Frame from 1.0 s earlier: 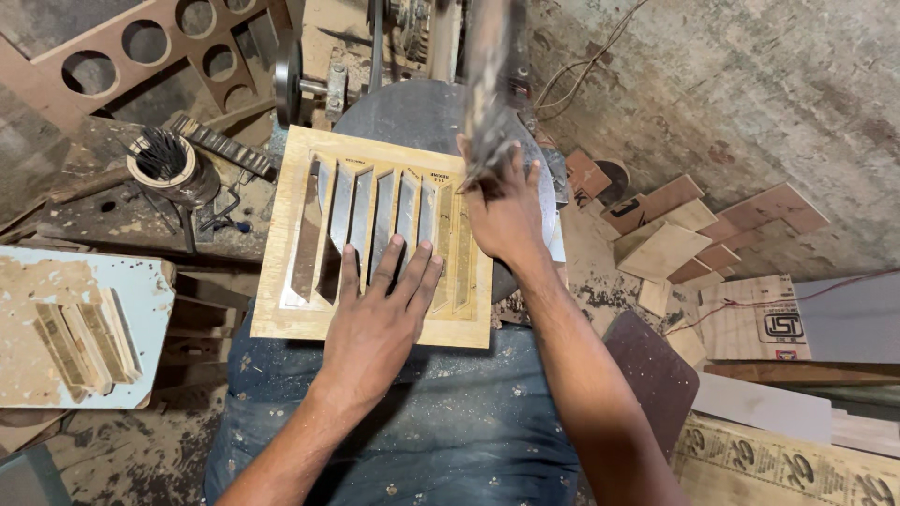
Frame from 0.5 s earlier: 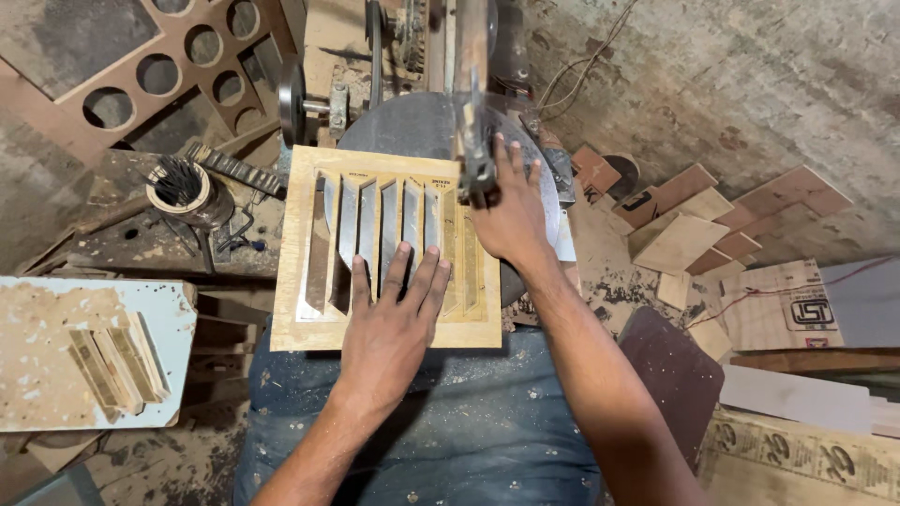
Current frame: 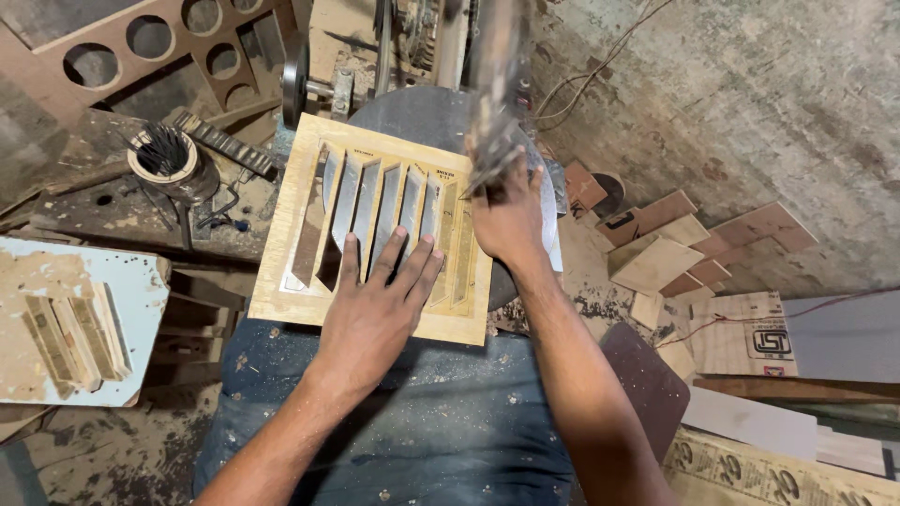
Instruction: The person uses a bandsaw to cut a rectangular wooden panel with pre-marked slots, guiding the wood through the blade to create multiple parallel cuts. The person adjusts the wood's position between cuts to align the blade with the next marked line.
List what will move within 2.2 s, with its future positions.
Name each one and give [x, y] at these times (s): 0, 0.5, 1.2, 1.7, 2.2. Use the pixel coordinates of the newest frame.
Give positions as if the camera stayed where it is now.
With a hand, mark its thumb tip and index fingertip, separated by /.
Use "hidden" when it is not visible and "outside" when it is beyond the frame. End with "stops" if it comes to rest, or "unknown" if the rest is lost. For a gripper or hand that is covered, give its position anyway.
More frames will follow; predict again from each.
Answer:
left hand: [401, 306]/[433, 251] [399, 303]/[435, 245] [401, 293]/[433, 240] [431, 351]/[437, 233] [440, 342]/[430, 232]
right hand: [475, 181]/[475, 155] [478, 179]/[495, 132] [469, 177]/[470, 132] [478, 198]/[506, 128] [463, 190]/[470, 141]

